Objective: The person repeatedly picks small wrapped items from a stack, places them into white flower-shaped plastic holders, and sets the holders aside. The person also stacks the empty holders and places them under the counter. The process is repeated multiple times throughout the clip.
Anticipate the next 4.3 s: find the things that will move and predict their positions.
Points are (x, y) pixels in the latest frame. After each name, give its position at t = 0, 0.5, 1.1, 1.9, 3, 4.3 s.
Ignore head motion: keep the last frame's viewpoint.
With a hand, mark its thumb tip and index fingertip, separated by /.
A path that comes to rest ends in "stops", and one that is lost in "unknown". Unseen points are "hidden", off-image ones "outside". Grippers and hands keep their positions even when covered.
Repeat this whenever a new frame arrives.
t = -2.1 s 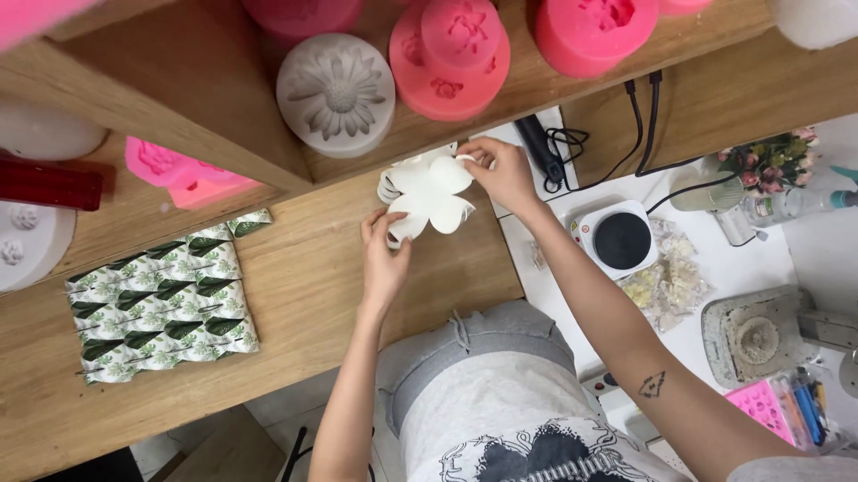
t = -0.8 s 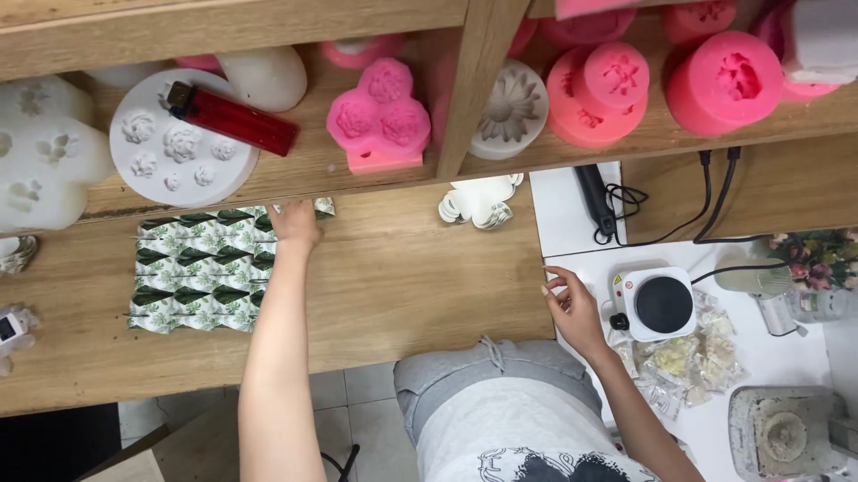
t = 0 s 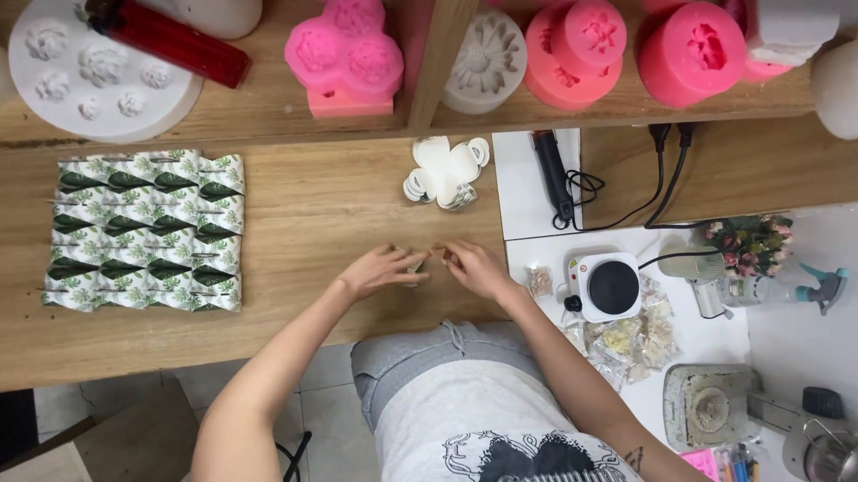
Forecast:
leaf-print paper favor box: (417, 265) (401, 270) (416, 261) (413, 248) (414, 261) (427, 259)
left hand: (396, 275)/(423, 272) (396, 276)/(396, 285) (407, 259)/(404, 261) (397, 246)/(395, 252) (404, 269)/(405, 276) (412, 263)/(411, 269)
right hand: (449, 262)/(437, 245) (414, 270)/(411, 259) (427, 271)/(424, 262) (417, 269)/(424, 243) (426, 267)/(425, 262) (428, 271)/(428, 251)

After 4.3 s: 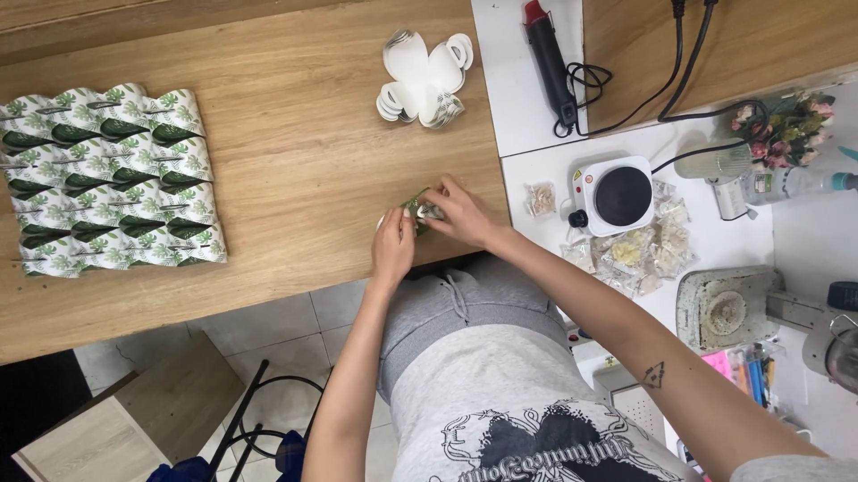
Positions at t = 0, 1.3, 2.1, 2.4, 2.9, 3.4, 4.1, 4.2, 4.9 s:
leaf-print paper favor box: (421, 212) (422, 200) (427, 224) (420, 224) (420, 221) (430, 96) (420, 111) (419, 107) (403, 106)
left hand: (407, 214)/(407, 221) (439, 243)/(403, 178) (447, 257)/(403, 187) (437, 244)/(405, 198) (411, 255)/(390, 214) (407, 131)/(390, 109) (408, 172)/(392, 121) (409, 173)/(390, 117) (355, 248)/(325, 219)
right hand: (426, 222)/(422, 199) (431, 222)/(414, 200) (699, 231)/(715, 232) (512, 217)/(534, 194) (445, 203)/(440, 188) (461, 69)/(469, 54) (446, 96)/(438, 81) (451, 85)/(441, 75) (413, 135)/(402, 117)

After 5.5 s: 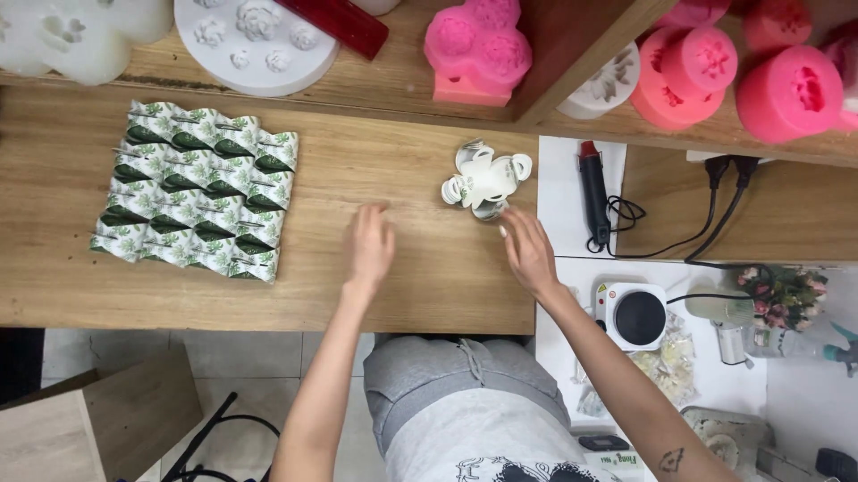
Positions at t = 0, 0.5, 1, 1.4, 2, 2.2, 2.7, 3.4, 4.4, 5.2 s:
stack of unfolded white paper boxes: (484, 181) (484, 181) (484, 181) (497, 197) (421, 220) (271, 240) (30, 165) (92, 115) stops
leaf-print paper favor box: (485, 177) (484, 188) (481, 188) (494, 197) (418, 219) (266, 241) (21, 166) (79, 137) (79, 137) hidden
leaf-print paper favor box: (255, 261) (255, 261) (255, 261) (255, 261) (255, 261) (255, 261) (255, 261) (255, 261) (340, 258) (440, 233)
left hand: (386, 224)/(382, 208) (463, 213)/(455, 185) (451, 212)/(445, 181) (470, 204)/(444, 167) (376, 230)/(370, 230) (220, 268)/(217, 272) (11, 204)/(15, 213) (89, 228)/(90, 229) (306, 266)/(294, 252) (448, 281)/(443, 287)
right hand: (502, 234)/(501, 214) (498, 231)/(493, 216) (496, 248)/(492, 217) (503, 251)/(497, 224) (513, 251)/(518, 225) (475, 261)/(480, 237) (265, 242)/(273, 211) (270, 301)/(297, 253) (344, 276)/(363, 246) (454, 229)/(443, 218)

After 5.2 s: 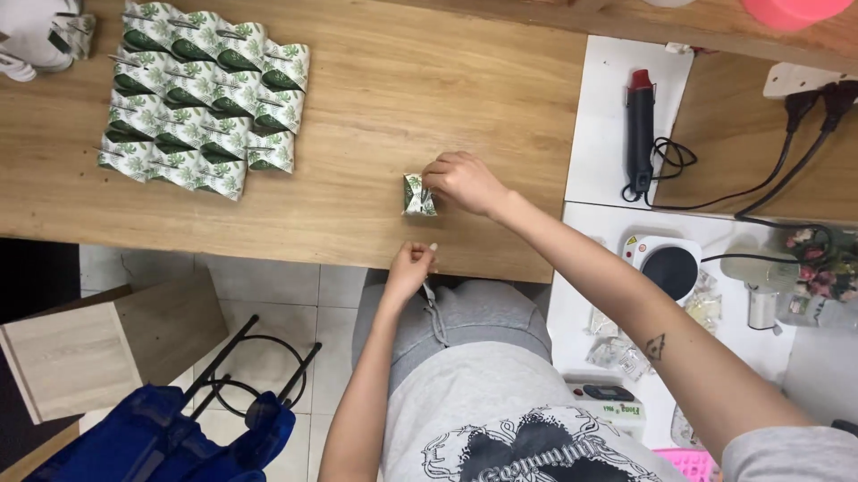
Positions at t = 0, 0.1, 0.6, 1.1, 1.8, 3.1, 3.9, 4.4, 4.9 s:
leaf-print paper favor box: (420, 195) (417, 198) (414, 200) (419, 200) (418, 201) (415, 197) (418, 199) (410, 194) (401, 189)
left hand: (433, 246)/(429, 252) (427, 239)/(423, 244) (396, 197)/(389, 201) (403, 195)/(402, 196) (405, 195)/(404, 197) (420, 196)/(415, 200) (404, 215)/(394, 192) (395, 210)/(384, 191) (390, 197)/(374, 192)
right hand: (435, 191)/(423, 179) (432, 194)/(429, 187) (426, 200)/(426, 194) (429, 197)/(429, 193) (430, 201)/(426, 193) (437, 210)/(427, 187) (450, 210)/(457, 200) (439, 204)/(422, 179) (424, 196)/(427, 188)

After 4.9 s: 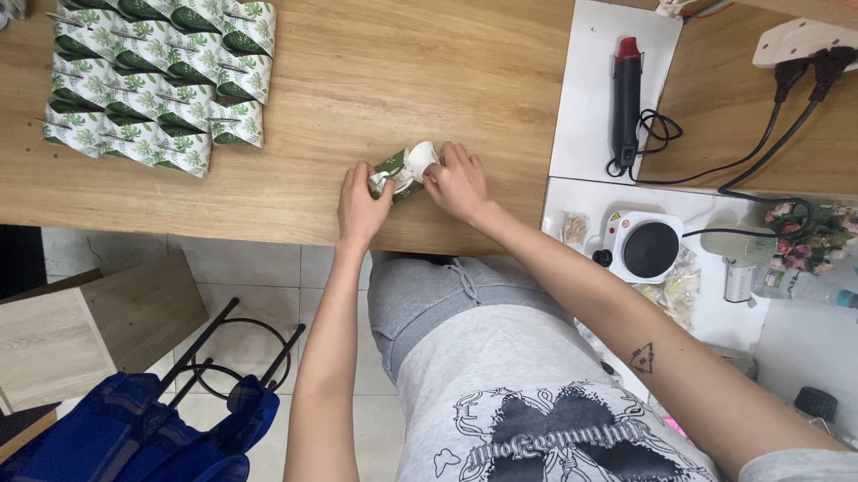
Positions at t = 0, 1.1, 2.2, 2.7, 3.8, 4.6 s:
leaf-print paper favor box: (401, 173) (400, 168) (425, 153) (487, 191) (453, 467) hidden
small clear packet with wax flower: (404, 177) (393, 166) (573, 223) hidden (651, 382) (651, 382)
left hand: (390, 181)/(373, 175) (395, 203)/(378, 152) (429, 188)/(398, 140) (485, 214)/(459, 150) (458, 407)/(470, 396) (472, 423)/(475, 427)
right hand: (426, 182)/(429, 173) (413, 173)/(396, 153) (605, 238)/(602, 225) (612, 253)/(624, 230) (441, 481)/(443, 477) (471, 402)/(476, 402)

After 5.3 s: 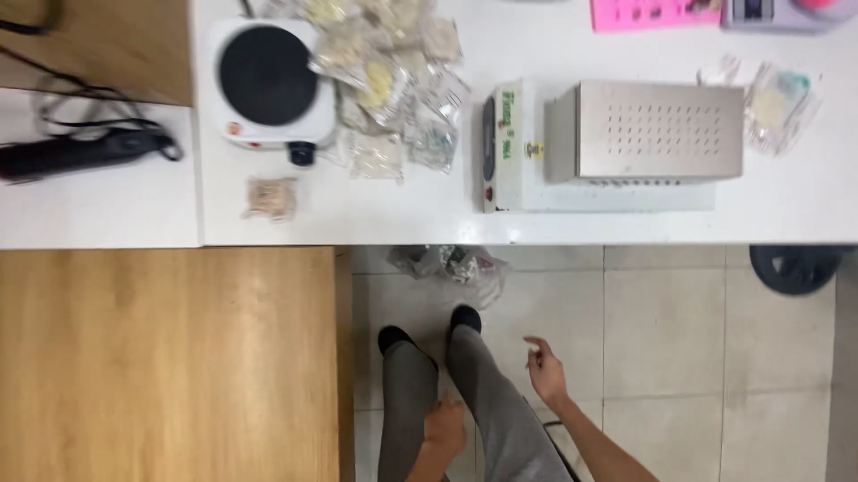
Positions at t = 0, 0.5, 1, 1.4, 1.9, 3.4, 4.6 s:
left hand: (453, 422)/(454, 410) outside outside outside outside outside outside
right hand: (527, 349)/(522, 335) (460, 441)/(449, 414) outside outside outside outside outside

